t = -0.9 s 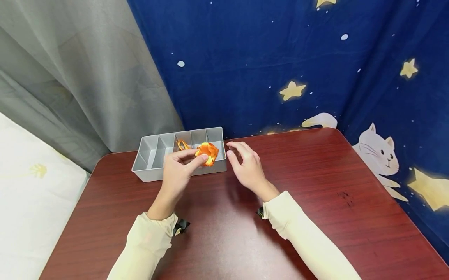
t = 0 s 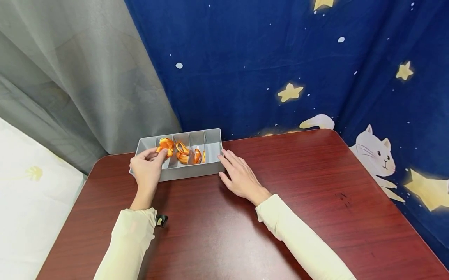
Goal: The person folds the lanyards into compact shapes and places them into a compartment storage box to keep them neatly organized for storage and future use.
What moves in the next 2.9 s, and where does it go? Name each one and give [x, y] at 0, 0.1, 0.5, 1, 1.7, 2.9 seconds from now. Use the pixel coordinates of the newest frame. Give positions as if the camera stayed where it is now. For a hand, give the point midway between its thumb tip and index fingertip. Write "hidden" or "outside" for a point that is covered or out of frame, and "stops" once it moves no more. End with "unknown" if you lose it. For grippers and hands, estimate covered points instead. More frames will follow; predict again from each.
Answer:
folded orange lanyard: [166, 147] [162, 148] [158, 149] [161, 152] [165, 157] [165, 152]
left hand: [157, 148] [154, 149] [150, 150] [152, 152] [158, 161] [159, 158]

